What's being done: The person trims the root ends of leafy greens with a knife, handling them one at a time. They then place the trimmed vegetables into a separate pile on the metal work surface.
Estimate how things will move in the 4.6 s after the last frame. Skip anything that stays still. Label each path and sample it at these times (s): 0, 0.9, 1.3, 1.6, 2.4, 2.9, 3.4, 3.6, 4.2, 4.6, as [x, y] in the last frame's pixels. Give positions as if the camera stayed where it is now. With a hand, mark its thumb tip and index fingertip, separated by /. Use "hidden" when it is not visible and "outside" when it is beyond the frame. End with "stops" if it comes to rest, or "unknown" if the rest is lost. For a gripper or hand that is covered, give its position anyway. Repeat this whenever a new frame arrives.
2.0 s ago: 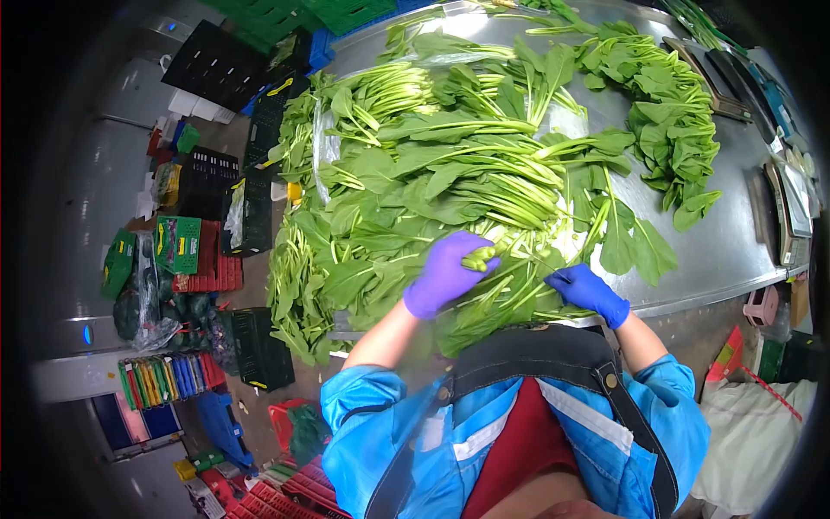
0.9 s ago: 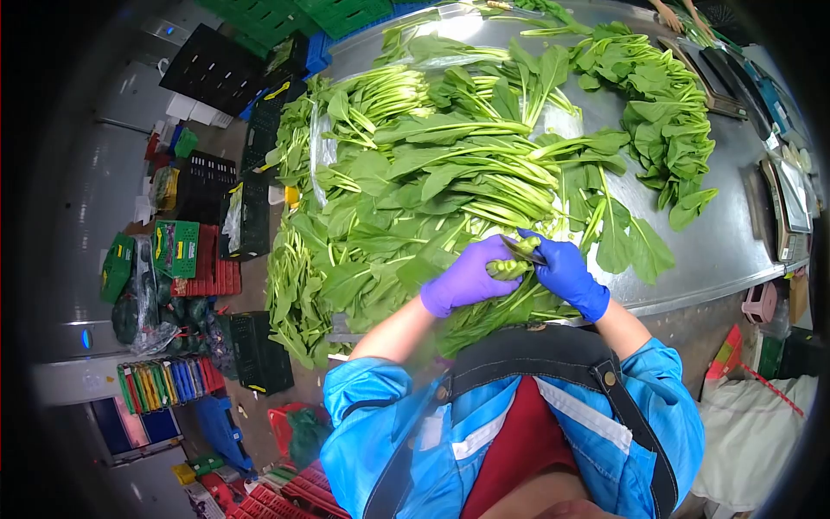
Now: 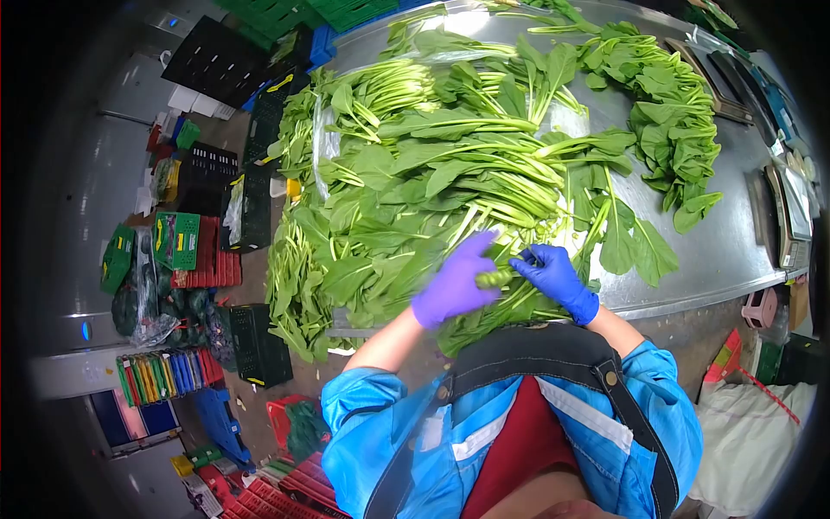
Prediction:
curved knife with wooden handle: [529, 259] [550, 218] [564, 242] [534, 259] [570, 239] [558, 208] [581, 240] [556, 248] [538, 251] [533, 268]
bunch of leafy greens: [475, 288] [453, 276] [496, 283] [490, 284] [437, 273] [421, 261] [452, 285] [499, 293] [470, 291] [460, 292]
left hand: [498, 289]/[497, 270] [478, 277]/[486, 252] [514, 284]/[520, 264] [506, 291]/[509, 264] [457, 263]/[457, 241] [432, 251]/[420, 195] [478, 284]/[489, 261] [510, 306]/[525, 278] [490, 303]/[494, 272] [484, 303]/[491, 276]
right hand: [513, 263]/[520, 262] [528, 233]/[537, 233] [549, 222]/[544, 229] [535, 263]/[528, 243] [536, 242]/[540, 249] [547, 210]/[554, 199] [560, 241]/[561, 253] [534, 269]/[540, 274] [529, 255]/[521, 235] [512, 272]/[511, 260]

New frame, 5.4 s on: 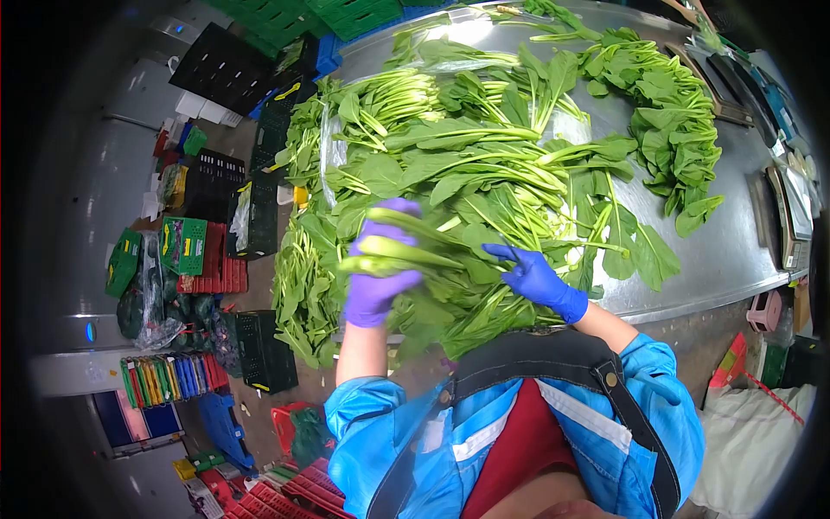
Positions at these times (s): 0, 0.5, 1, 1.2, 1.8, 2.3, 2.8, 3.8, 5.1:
curved knife with wooden handle: [508, 265] hidden hidden hidden [588, 226] [550, 265] [552, 219] hidden [567, 244]
bunch of leafy greens: [418, 265] [543, 196] [684, 123] [681, 126] [676, 136] stops
bunch of leafy greens: hidden hidden hidden hidden [500, 221] [492, 272] [462, 267] [476, 245] [476, 257]
left hand: [425, 278]/[410, 237] [508, 158]/[508, 126] [578, 173]/[573, 149] [537, 204]/[540, 188] [523, 238]/[536, 227] [524, 273]/[522, 251] [457, 225]/[467, 210] [504, 229]/[510, 217] [509, 251]/[504, 236]
right hand: [506, 281]/[489, 248] [526, 231]/[531, 149] [682, 116]/[682, 115] [684, 117]/[712, 131] [572, 232]/[566, 220] [541, 266]/[536, 248] [541, 227]/[541, 222] [543, 259]/[542, 257] [540, 251]/[531, 246]

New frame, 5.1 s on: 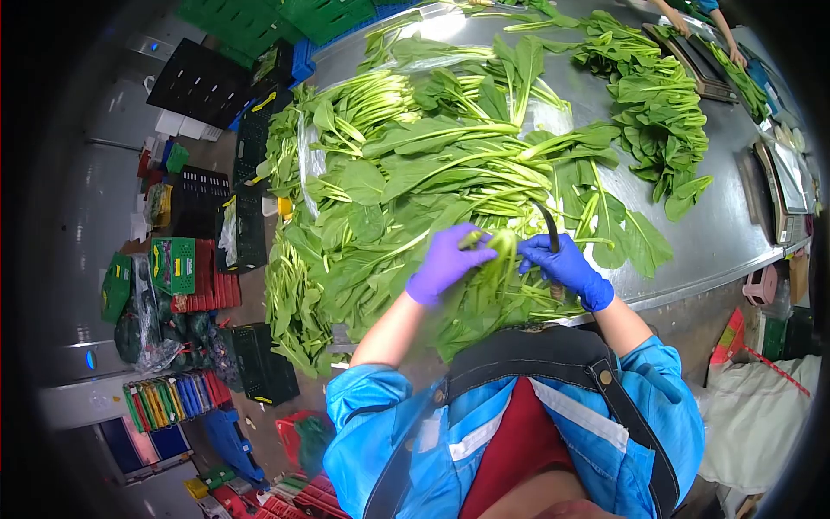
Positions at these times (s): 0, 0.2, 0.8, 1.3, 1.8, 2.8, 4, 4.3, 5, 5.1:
curved knife with wooden handle: [554, 241] [541, 246] [557, 196] [553, 235] [541, 245] [562, 184] [545, 211] [536, 219] [540, 179] [528, 187]
bunch of leafy greens: [462, 262] [467, 267] [456, 273] [480, 280] [477, 273] [448, 260] [403, 251] [462, 255] [411, 237] [424, 228]
left hand: [494, 254]/[488, 239] [497, 267]/[489, 248] [483, 261]/[495, 252] [497, 268]/[502, 251] [506, 269]/[509, 257] [488, 250]/[486, 223] [416, 236]/[410, 220] [493, 254]/[484, 228] [430, 223]/[429, 190] [445, 222]/[441, 191]
right hand: [527, 251]/[517, 246] [519, 255]/[512, 239] [544, 204]/[555, 178] [543, 245]/[544, 230] [532, 249]/[523, 224] [532, 218]/[511, 193] [504, 229]/[499, 208] [495, 234]/[492, 209] [529, 188]/[535, 175] [528, 207]/[534, 192]

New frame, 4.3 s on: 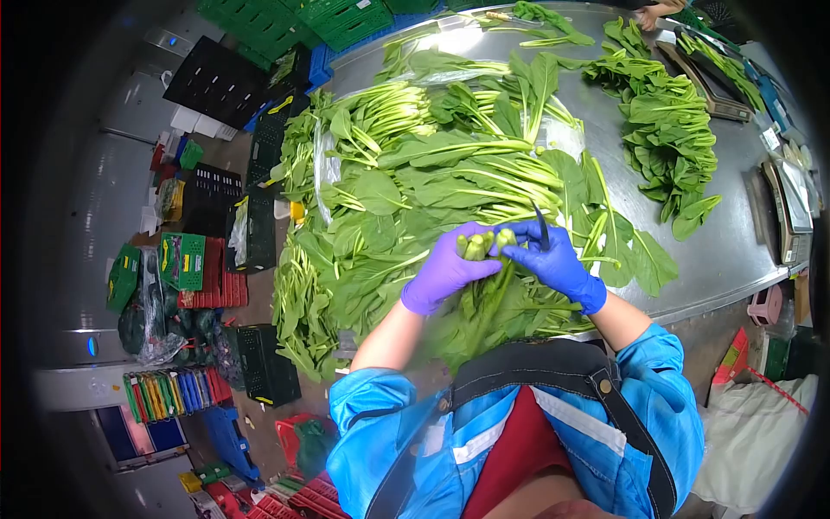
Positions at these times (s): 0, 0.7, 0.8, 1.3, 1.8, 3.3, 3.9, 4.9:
curved knife with wooden handle: [545, 237] [550, 197] [538, 204] [555, 237] [560, 242] hidden hidden [593, 241]
bunch of leafy greens: [472, 270] [423, 251] [437, 242] [484, 263] [474, 276] [669, 130] [660, 131] [660, 131]
left hand: [502, 270]/[494, 244] [442, 237]/[443, 206] [457, 237]/[454, 207] [506, 274]/[510, 237] [501, 292]/[508, 247] [559, 153]/[562, 149] [512, 299]/[518, 264] [523, 262]/[530, 231]
right hand: [505, 250]/[503, 226] [540, 206]/[546, 193] [538, 224]/[544, 209] [543, 244]/[540, 214] [528, 252]/[520, 226] [687, 96]/[685, 96] [560, 194]/[556, 178] [572, 241]/[564, 230]

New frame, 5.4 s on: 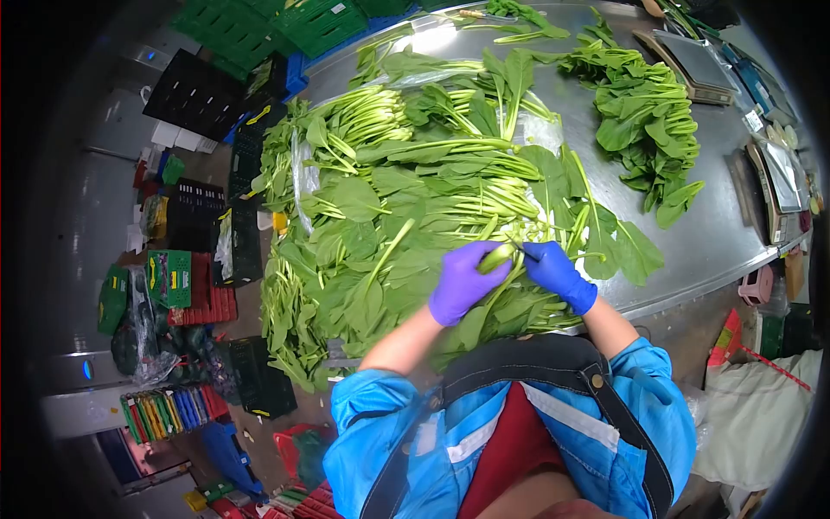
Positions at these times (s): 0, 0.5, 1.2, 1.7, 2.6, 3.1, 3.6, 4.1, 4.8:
curved knife with wooden handle: [529, 254] [544, 256] [514, 250] [521, 242] [508, 228] [531, 236] [520, 235] [516, 218] [530, 239]
bunch of leafy greens: [469, 278] [423, 263] [464, 268] [439, 278] [413, 259] [462, 259] [459, 269] [420, 261] [470, 285]
left hand: [507, 266]/[498, 245] [458, 247]/[453, 227] [494, 256]/[491, 241] [468, 273]/[465, 258] [435, 242]/[440, 224] [495, 250]/[487, 231] [484, 264]/[483, 244] [439, 254]/[439, 229] [498, 287]/[497, 271]
right hand: [522, 258]/[513, 245] [511, 275]/[507, 267] [509, 253]/[505, 245] [494, 262]/[488, 254] [503, 235]/[502, 218] [522, 240]/[514, 220] [496, 245]/[489, 229] [505, 222]/[503, 197] [505, 262]/[491, 230]

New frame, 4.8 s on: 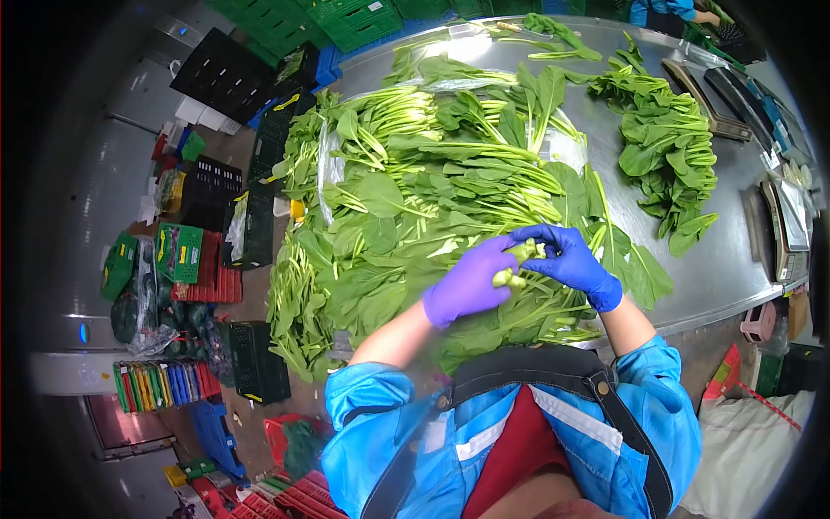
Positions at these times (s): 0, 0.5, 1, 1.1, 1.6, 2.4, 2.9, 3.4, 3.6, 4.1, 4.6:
curved knife with wooden handle: [551, 250] [535, 262] [564, 245] [552, 249] [546, 219] [559, 223] [534, 251] [569, 224] [552, 197] [576, 168] hidden
bunch of leafy greens: [490, 288] [491, 286] [441, 266] [462, 280] [420, 258] [478, 281] [489, 279] [448, 253] [488, 236] [562, 192] [686, 137]
left hand: [516, 292]/[517, 277] [512, 288]/[512, 274] [458, 245]/[455, 232] [481, 261]/[477, 248] [441, 244]/[425, 225] [495, 278]/[507, 257] [505, 286]/[511, 263] [465, 241]/[464, 217] [504, 219]/[509, 196] [560, 118]/[559, 114] [544, 166]/[546, 161]
right hand: [525, 269]/[515, 238] [538, 265]/[525, 247] [533, 252]/[533, 250] [521, 259]/[519, 256] [540, 224]/[538, 209] [532, 236]/[535, 233] [538, 252]/[522, 228] [540, 227]/[538, 225] [517, 192]/[512, 188] [546, 182]/[549, 147] [688, 106]/[697, 117]

